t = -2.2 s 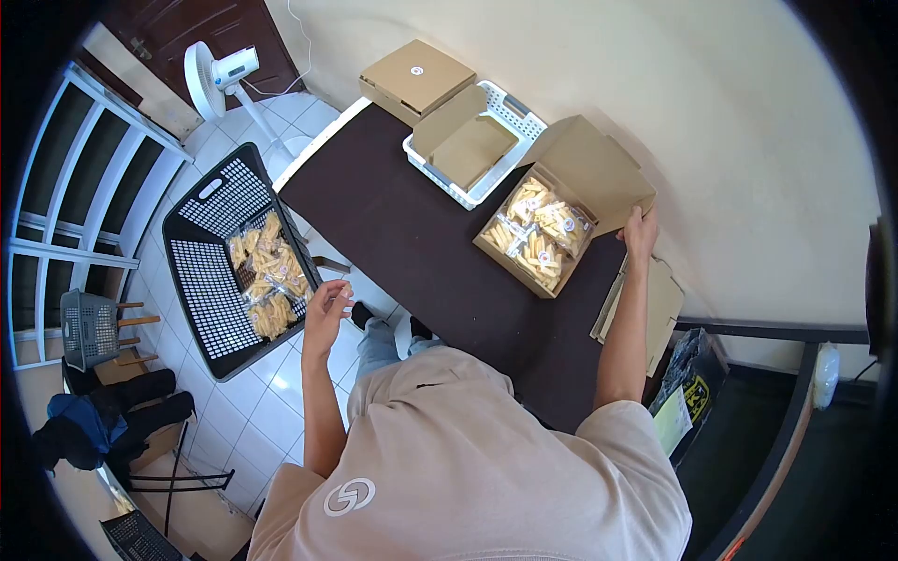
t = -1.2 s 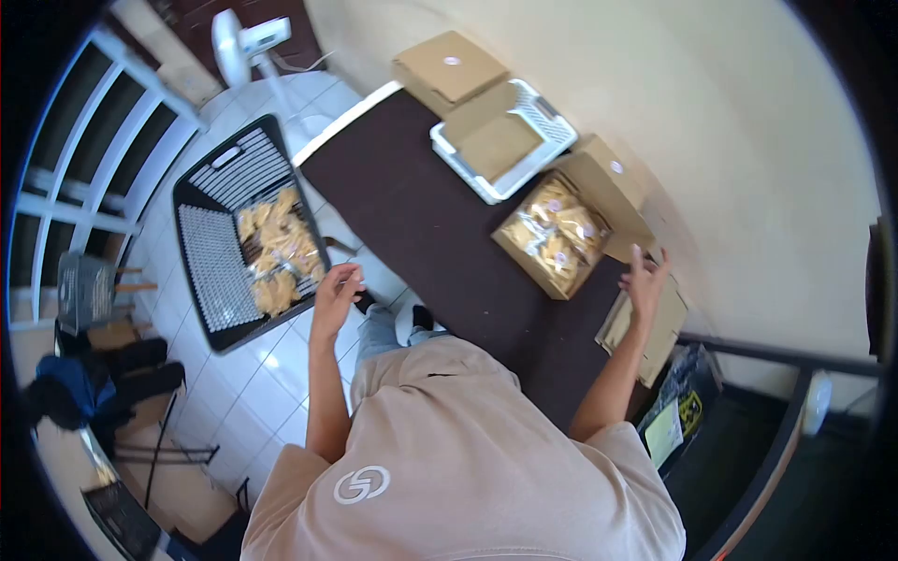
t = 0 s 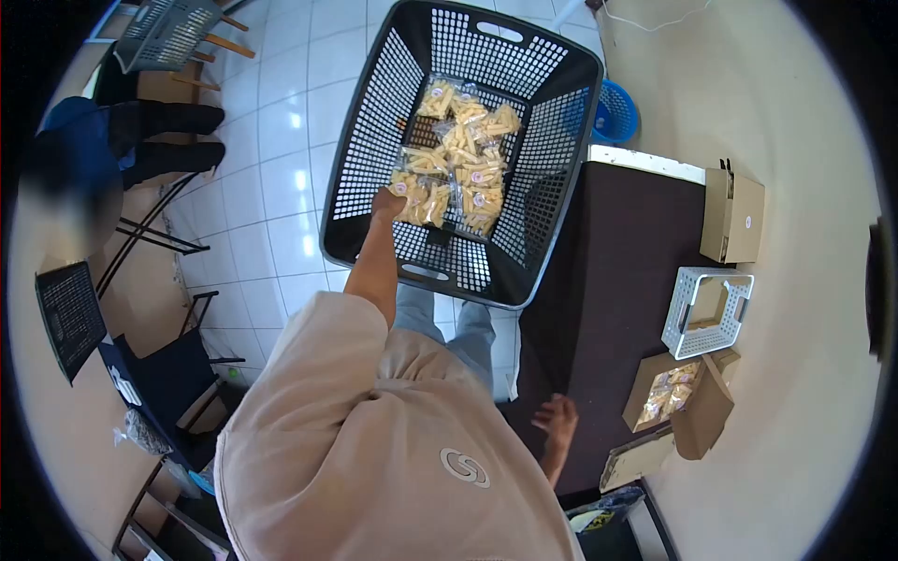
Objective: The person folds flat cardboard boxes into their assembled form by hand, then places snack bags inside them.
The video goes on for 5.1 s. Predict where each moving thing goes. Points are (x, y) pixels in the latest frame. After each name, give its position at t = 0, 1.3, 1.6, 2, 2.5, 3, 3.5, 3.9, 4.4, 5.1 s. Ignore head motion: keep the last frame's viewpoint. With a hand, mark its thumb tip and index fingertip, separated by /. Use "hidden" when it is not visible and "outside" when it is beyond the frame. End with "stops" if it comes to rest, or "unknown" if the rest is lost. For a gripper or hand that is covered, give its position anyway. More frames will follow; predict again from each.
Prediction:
clear bag of yellow snack sticks: (407, 194) (606, 363) (653, 419) (660, 462) (654, 459) (656, 452) (615, 456) (621, 440) (660, 426) (667, 379)
left hand: (405, 199)/(387, 192) (602, 392)/(615, 355) (655, 432)/(661, 409) (658, 480)/(664, 462) (673, 472)/(684, 450) (696, 448)/(675, 450) (653, 449)/(636, 448) (660, 416)/(638, 420) (682, 427)/(682, 408) (648, 411)/(647, 398)
right hand: (557, 397)/(553, 396) (643, 373)/(642, 369) (678, 435)/(684, 425) (662, 484)/(684, 467) (663, 469)/(677, 459) (654, 476)/(665, 460) (643, 465)/(639, 462) (640, 470)/(634, 471) (661, 447)/(667, 436) (673, 416)/(669, 416)

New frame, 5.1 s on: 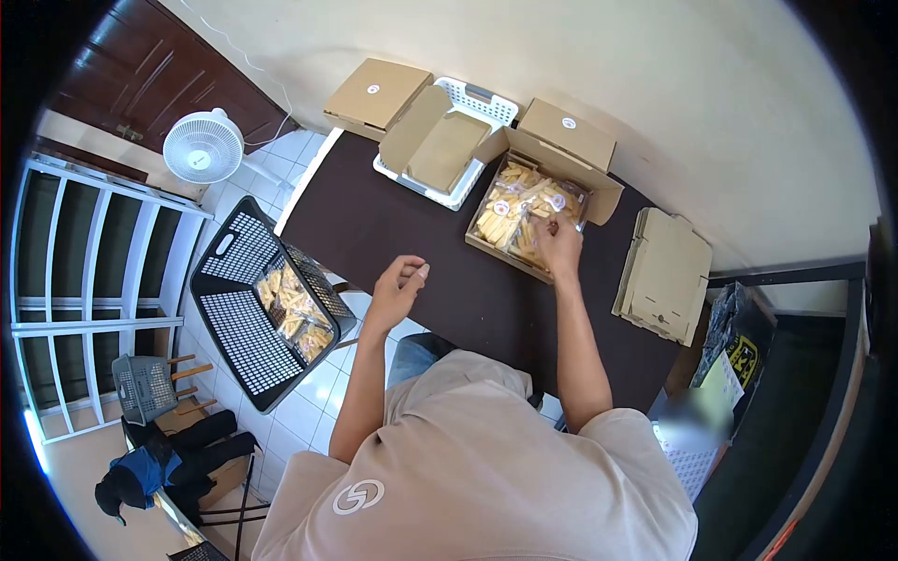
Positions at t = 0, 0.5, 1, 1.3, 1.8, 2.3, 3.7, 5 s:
left hand: (427, 272)/(425, 266) (489, 140)/(476, 109) (518, 109)/(518, 100) (525, 98)/(523, 92) (522, 101)/(520, 97) (500, 143)/(505, 134) (368, 303)/(362, 285) (291, 322)/(290, 316)
right hand: (537, 221)/(548, 224) (609, 201)/(647, 193) (629, 167)/(632, 162) (632, 157)/(636, 155) (633, 157)/(635, 153) (606, 212)/(609, 196) (632, 150)/(647, 152) (445, 317)/(458, 332)

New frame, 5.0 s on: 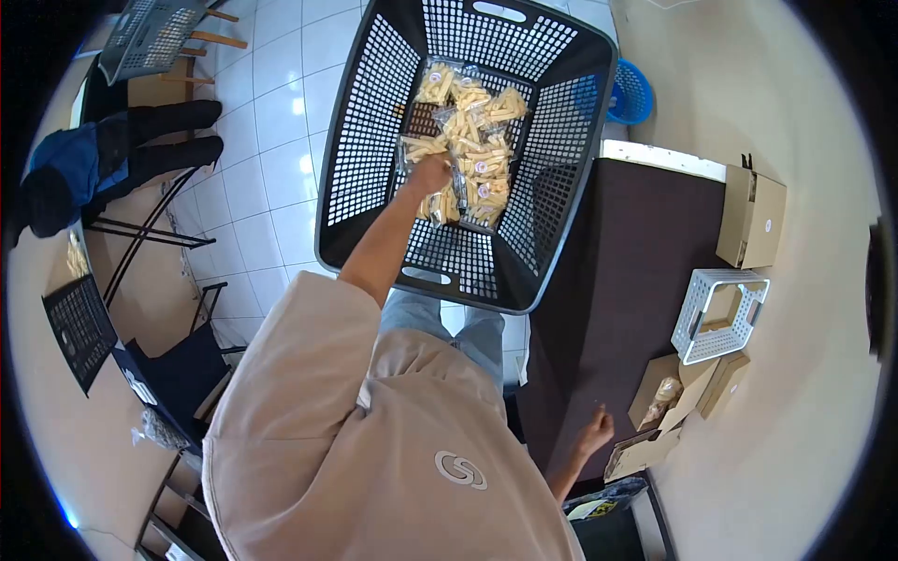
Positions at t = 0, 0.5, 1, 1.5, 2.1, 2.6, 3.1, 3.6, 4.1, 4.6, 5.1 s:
clear bag of yellow snack sticks: (485, 189) (490, 193) (617, 255) (692, 451) (657, 454) (660, 465) (667, 463) (630, 453) (647, 430) (645, 445) (633, 443)
left hand: (449, 172)/(453, 162) (504, 197)/(495, 178) (583, 263)/(579, 224) (688, 468)/(706, 447) (661, 458)/(683, 435) (695, 461)/(686, 461) (700, 456)/(691, 454) (665, 439)/(656, 439) (685, 419)/(674, 422) (654, 444)/(648, 436) (670, 432)/(671, 417)
right hand: (602, 405)/(593, 415) (554, 400)/(547, 406) (651, 295)/(648, 285) (704, 464)/(703, 458) (674, 462)/(671, 458) (674, 467)/(672, 464) (665, 479)/(673, 462) (653, 462)/(649, 458) (636, 462)/(638, 451) (646, 457)/(647, 446) (627, 454)/(633, 442)

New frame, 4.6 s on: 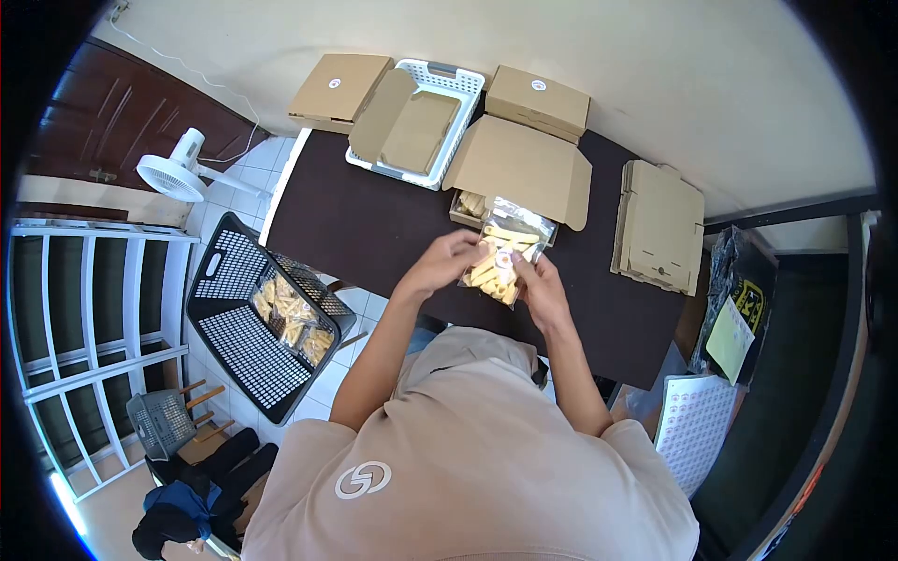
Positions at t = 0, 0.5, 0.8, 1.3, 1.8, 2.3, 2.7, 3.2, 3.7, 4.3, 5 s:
clear bag of yellow snack sticks: (504, 255) (518, 268) (539, 256) (532, 205) (532, 207) (532, 201) (530, 196) (533, 195) (522, 197) (524, 200) (522, 205)
left hand: (485, 245)/(485, 250) (487, 214)/(487, 206) (504, 154)/(500, 141) (505, 160)/(504, 154) (502, 163)/(505, 158) (497, 149)/(499, 143) (499, 142)/(502, 135) (495, 149)/(501, 144) (490, 161)/(500, 146) (500, 161)/(473, 126) (466, 160)/(458, 144)
right hand: (511, 258)/(506, 251) (513, 284)/(513, 269) (539, 264)/(576, 241) (518, 227)/(530, 219) (526, 223)/(538, 205) (486, 233)/(508, 201) (486, 229)/(508, 194) (478, 226)/(495, 198) (497, 217)/(517, 187) (534, 213)/(565, 203) (584, 201)/(608, 193)

